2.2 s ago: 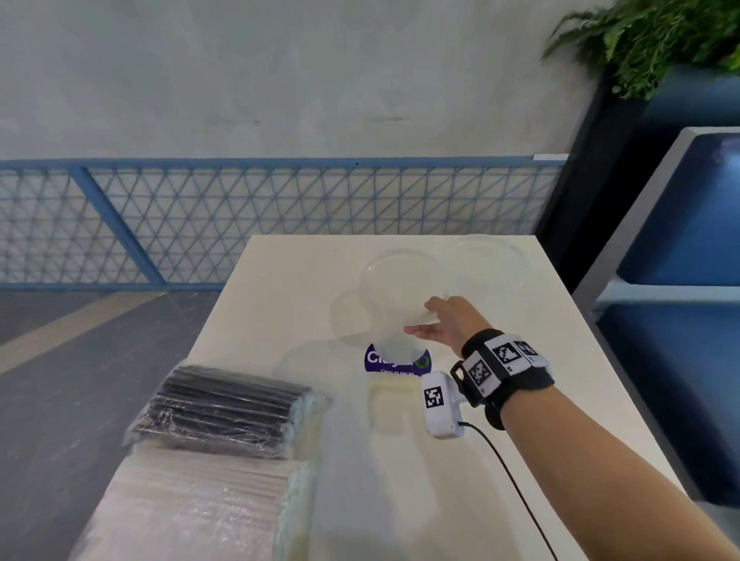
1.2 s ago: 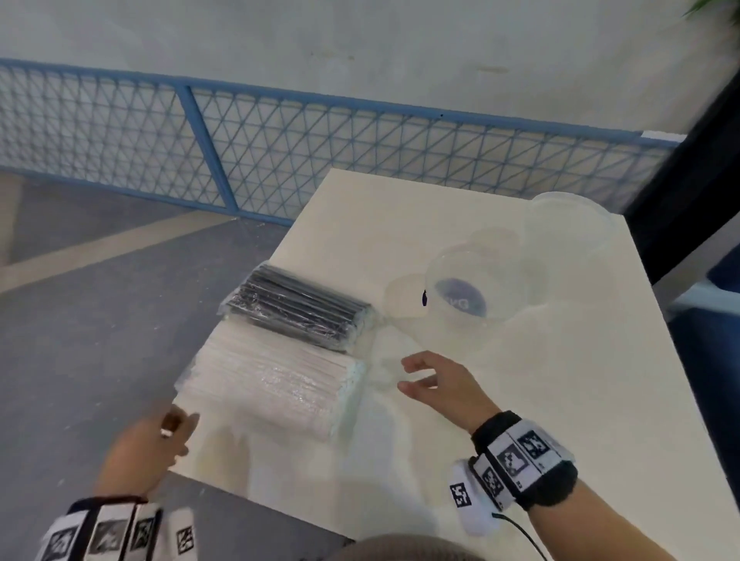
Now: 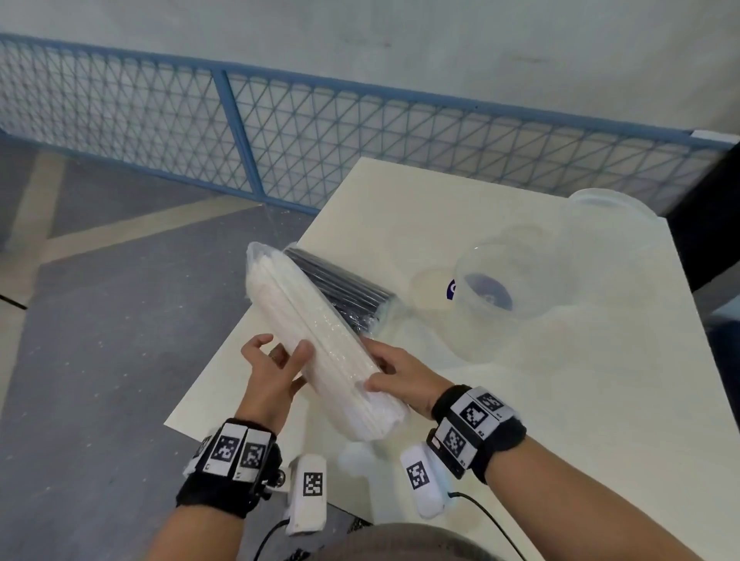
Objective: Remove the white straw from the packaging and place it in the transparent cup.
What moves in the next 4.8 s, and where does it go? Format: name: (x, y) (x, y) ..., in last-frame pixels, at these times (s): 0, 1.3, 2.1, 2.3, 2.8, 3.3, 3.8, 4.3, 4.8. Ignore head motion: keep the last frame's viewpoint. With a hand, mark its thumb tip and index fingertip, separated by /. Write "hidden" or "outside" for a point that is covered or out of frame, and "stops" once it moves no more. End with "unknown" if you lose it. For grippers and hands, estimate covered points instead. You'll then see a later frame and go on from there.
clear plastic bag for white straws: (321, 341) (463, 349) (423, 358) (412, 352) (400, 344) (397, 340) (402, 341) (408, 345) (401, 341)
left hand: (306, 339)/(281, 333) (471, 371)/(467, 318) (439, 379)/(422, 323) (425, 372)/(411, 319) (408, 353)/(398, 310) (407, 343)/(395, 306) (415, 343)/(402, 305) (412, 355)/(401, 309) (403, 351)/(391, 307)
right hand: (356, 387)/(344, 341) (519, 335)/(559, 309) (508, 333)/(525, 320) (480, 326)/(509, 309) (468, 324)/(503, 309) (453, 315)/(452, 322) (479, 305)/(491, 309) (530, 274)/(542, 261) (493, 326)/(479, 319)

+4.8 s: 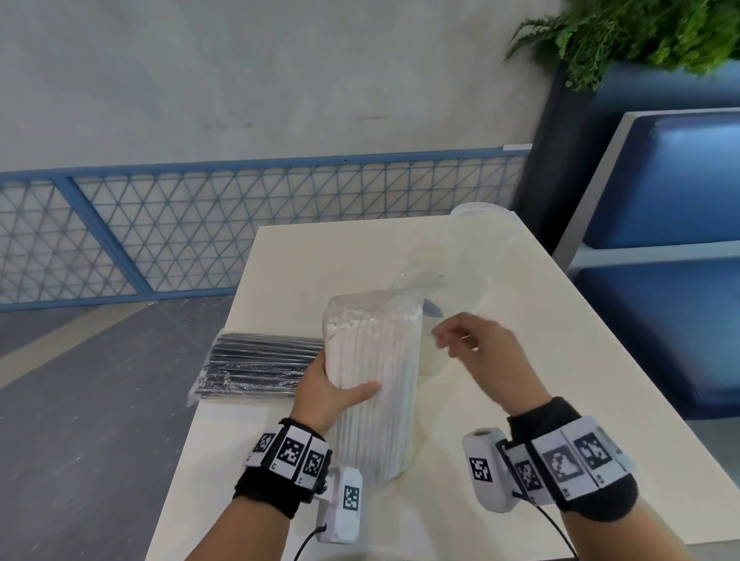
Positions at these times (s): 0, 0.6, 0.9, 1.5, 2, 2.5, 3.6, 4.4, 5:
clear plastic bag for white straws: (372, 379) (383, 367) (372, 350) (377, 348) (378, 350) (382, 355) (349, 352) (360, 339) (355, 346)
bunch of white wrapped straws: hidden hidden hidden hidden hidden (402, 307) (374, 292) (431, 213) (548, 177)
left hand: (380, 387)/(353, 352) (392, 392)/(363, 350) (387, 381)/(356, 345) (398, 388)/(370, 339) (399, 385)/(378, 341) (389, 382)/(372, 353) (384, 357)/(356, 331) (379, 344)/(360, 323) (356, 333)/(342, 320)
right hand: (446, 333)/(434, 331) (396, 289)/(383, 266) (399, 296)/(383, 299) (383, 362)/(364, 307) (397, 336)/(366, 305) (387, 290)/(386, 259) (346, 277)/(357, 266) (406, 202)/(412, 209) (523, 160)/(552, 162)

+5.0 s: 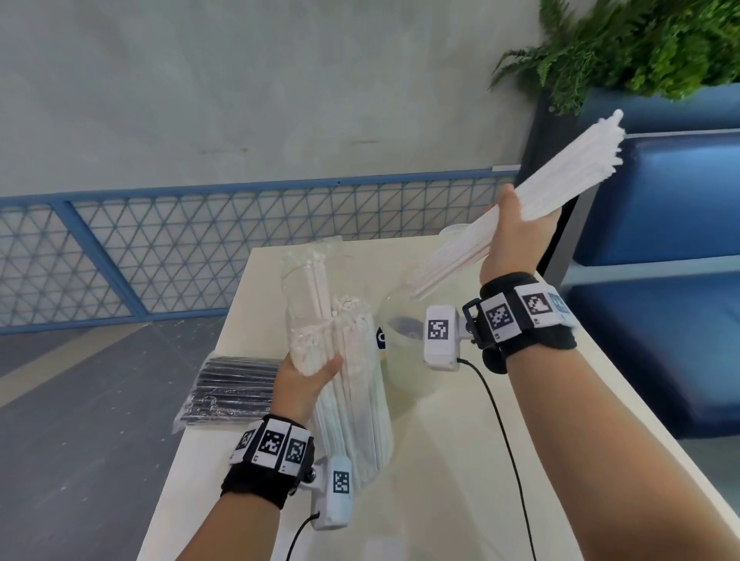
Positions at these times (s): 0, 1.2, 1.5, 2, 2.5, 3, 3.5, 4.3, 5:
clear plastic bag for white straws: (341, 370) (338, 366) (350, 362) (352, 362) (343, 364) (349, 366) (347, 361) (350, 354) (326, 365)
bunch of white wrapped straws: (520, 205) (421, 315) (421, 315) (421, 315) (421, 315) (421, 315) (421, 315) (421, 315) hidden
bunch of white wrapped straws: hidden hidden hidden hidden hidden hidden (378, 341) (398, 304) (477, 248)
left hand: (342, 357)/(329, 343) (352, 362)/(329, 345) (367, 371)/(339, 339) (370, 374)/(342, 342) (365, 380)/(333, 339) (361, 387)/(342, 349) (368, 376)/(346, 348) (369, 374)/(351, 348) (332, 355)/(314, 344)
right hand: (499, 187)/(529, 188) (376, 328)/(380, 332) (379, 331)/(387, 322) (392, 345)/(381, 307) (354, 355)/(354, 316) (349, 365)/(355, 343) (355, 328)/(371, 324) (367, 305)/(374, 299) (477, 211)/(483, 210)

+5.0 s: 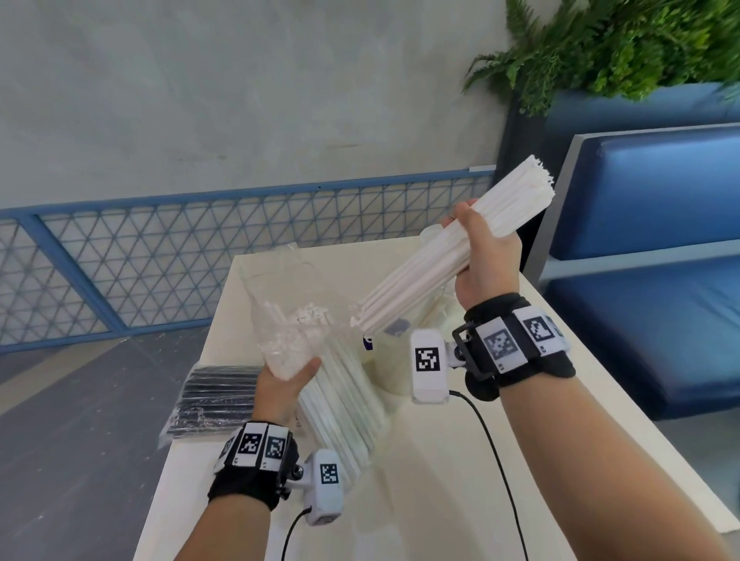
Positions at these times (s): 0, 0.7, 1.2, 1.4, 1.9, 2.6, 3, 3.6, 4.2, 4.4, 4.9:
clear plastic bag for white straws: (314, 368) (333, 363) (336, 364) (337, 363) (337, 358) (335, 368) (330, 367) (329, 362) (334, 357) (328, 360) (319, 363)
bunch of white wrapped straws: (456, 245) (423, 306) (411, 311) (414, 305) hidden hidden hidden hidden hidden hidden hidden
bunch of white wrapped straws: hidden hidden hidden hidden hidden (349, 353) (354, 348) (359, 324) (419, 267) (439, 254) (457, 236)
left hand: (319, 358)/(301, 348) (337, 367)/(326, 347) (337, 368)/(326, 348) (338, 368)/(326, 347) (345, 371)/(335, 351) (346, 389)/(338, 357) (342, 381)/(334, 357) (337, 364)/(327, 350) (341, 362)/(334, 352) (330, 356)/(324, 351) (318, 356)/(312, 352)
right hand: (454, 210)/(460, 209) (410, 274)/(435, 249) (389, 314)/(399, 292) (406, 293)/(408, 286) (348, 330)/(350, 300) (330, 370)/(333, 324) (331, 347)/(340, 330) (333, 327)/(340, 290) (393, 255)/(405, 250) (425, 231)/(438, 228) (435, 220)/(458, 213)

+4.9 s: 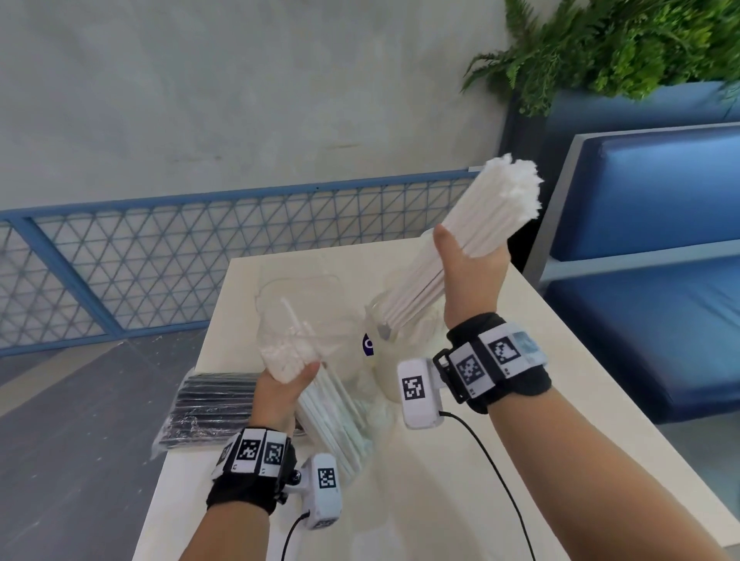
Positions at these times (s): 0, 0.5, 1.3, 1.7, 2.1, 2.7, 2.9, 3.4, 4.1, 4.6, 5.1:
clear plastic bag for white straws: (318, 372) (321, 374) (324, 376) (324, 378) (325, 379) (326, 370) (329, 376) (328, 388) (329, 383) (335, 378) (326, 372)
bunch of white wrapped straws: (460, 243) (412, 270) (411, 304) (404, 298) (408, 294) hidden hidden hidden hidden hidden hidden
bunch of white wrapped straws: hidden hidden hidden hidden hidden hidden hidden (333, 379) (359, 343) (413, 282) (474, 244)
left hand: (317, 366)/(310, 361) (326, 373)/(317, 365) (325, 377)/(319, 367) (322, 380)/(315, 367) (325, 381)/(318, 370) (336, 383)/(328, 370) (344, 392)/(336, 368) (351, 415)/(335, 364) (338, 380)/(340, 364) (327, 374)/(331, 366) (319, 367)/(321, 370)
right hand: (437, 227)/(461, 220) (391, 259)/(428, 233) (385, 328)/(437, 264) (399, 312)/(411, 284) (402, 282)/(411, 253) (339, 347)/(336, 329) (326, 381)/(327, 352) (311, 393)/(312, 363) (337, 340)/(336, 327) (423, 240)/(419, 252) (481, 194)/(477, 204)

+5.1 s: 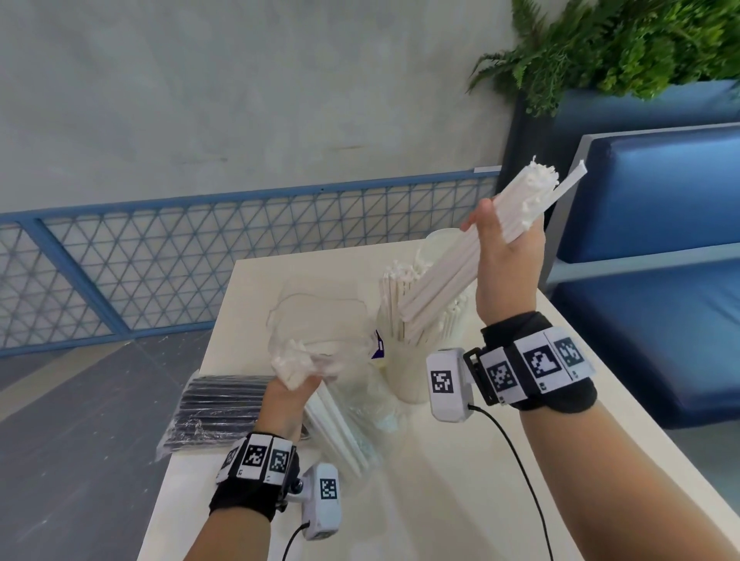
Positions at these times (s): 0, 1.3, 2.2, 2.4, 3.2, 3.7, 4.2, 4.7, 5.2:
clear plastic bag for white straws: (330, 376) (335, 381) (334, 399) (337, 389) (332, 384) (318, 389) (346, 401) (428, 446) (439, 437)
bunch of white wrapped straws: hidden hidden (348, 393) (358, 373) (436, 258) (412, 311) hidden hidden hidden
left hand: (323, 371)/(325, 374) (341, 388)/(340, 372) (368, 427)/(350, 362) (352, 391)/(353, 365) (306, 381)/(328, 381) (291, 382)/(320, 379) (320, 393)/(343, 381) (389, 403)/(364, 405) (347, 413)/(353, 430)
right hand: (488, 198)/(484, 207) (385, 307)/(380, 294) (326, 378)/(322, 380) (343, 334)/(340, 365) (436, 208)/(425, 224) (396, 298)/(396, 295) (452, 395)/(460, 394) (481, 415)/(474, 419) (506, 389)/(511, 371)

